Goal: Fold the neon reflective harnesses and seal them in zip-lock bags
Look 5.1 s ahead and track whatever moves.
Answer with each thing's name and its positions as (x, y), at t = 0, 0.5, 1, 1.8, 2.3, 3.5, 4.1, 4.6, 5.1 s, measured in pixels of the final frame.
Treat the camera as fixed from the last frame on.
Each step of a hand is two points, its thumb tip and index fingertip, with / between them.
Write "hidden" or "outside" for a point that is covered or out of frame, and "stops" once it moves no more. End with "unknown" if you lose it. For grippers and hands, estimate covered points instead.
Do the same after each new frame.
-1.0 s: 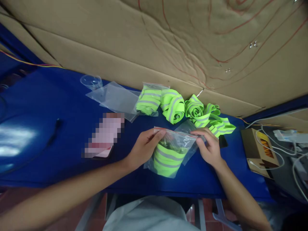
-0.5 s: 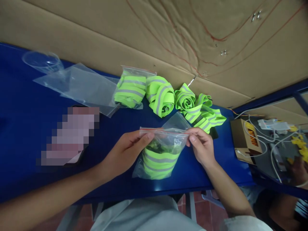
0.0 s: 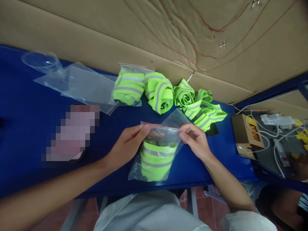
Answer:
zip-lock bag with folded neon harness: (157, 155) (159, 159) (160, 164) (161, 172) (160, 175) (173, 140) (103, 64) (101, 80) (101, 80)
left hand: (155, 125)/(162, 130) (156, 128)/(164, 133) (160, 133)/(167, 137) (164, 142)/(169, 142) (166, 146)/(164, 148) (167, 155)/(164, 126) (106, 69)/(82, 54) (151, 112)/(144, 90) (170, 146)/(174, 129)
right hand: (180, 132)/(181, 134) (177, 134)/(178, 136) (175, 137)/(177, 139) (171, 143)/(172, 143) (167, 148)/(167, 148) (199, 123)/(194, 127) (173, 133)/(169, 131) stops

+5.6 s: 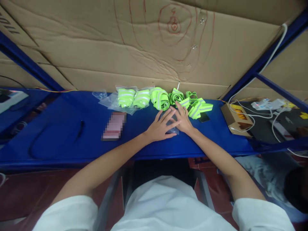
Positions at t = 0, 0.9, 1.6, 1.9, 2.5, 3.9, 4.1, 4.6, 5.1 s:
left hand: (175, 133)/(180, 121) (168, 132)/(172, 120) (166, 134)/(172, 122) (167, 134)/(172, 123) (167, 134)/(172, 124) (169, 138)/(175, 125) (171, 140)/(179, 127) (172, 145)/(177, 134) (171, 143)/(181, 133)
right hand: (170, 118)/(170, 108) (170, 121)/(168, 116) (171, 123)/(168, 117) (171, 123)/(169, 117) (171, 123)/(168, 117) (173, 120)/(171, 110) (176, 116)/(176, 107) (178, 118)/(178, 105) (172, 111)/(172, 100)

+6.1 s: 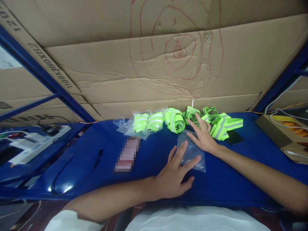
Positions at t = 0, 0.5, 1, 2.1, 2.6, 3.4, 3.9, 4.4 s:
left hand: (190, 176)/(200, 157) (189, 173)/(197, 152) (188, 172)/(196, 150) (183, 133)/(180, 116) unknown
right hand: (189, 133)/(187, 120) (187, 134)/(184, 122) (187, 134)/(185, 121) (186, 122)/(185, 113) stops

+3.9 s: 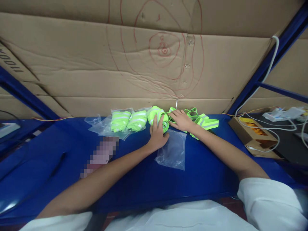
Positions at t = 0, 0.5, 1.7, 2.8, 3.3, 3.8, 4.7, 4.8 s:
neon reflective harness with black patch: (158, 119) (158, 119) (158, 118) (158, 137) (153, 151) (151, 152) (155, 160) (155, 158)
left hand: (166, 133)/(163, 116) (166, 133)/(164, 117) (167, 134)/(165, 118) (145, 127)/(142, 116) (142, 145)/(137, 130) (141, 133)/(134, 121) (158, 176)/(159, 155) (166, 176)/(170, 152)
right hand: (168, 122)/(167, 115) (169, 122)/(167, 115) (169, 122)/(168, 115) (164, 131)/(160, 118) (169, 162)/(162, 156) (175, 168)/(169, 166) (175, 159)/(170, 155) (171, 160)/(167, 156)

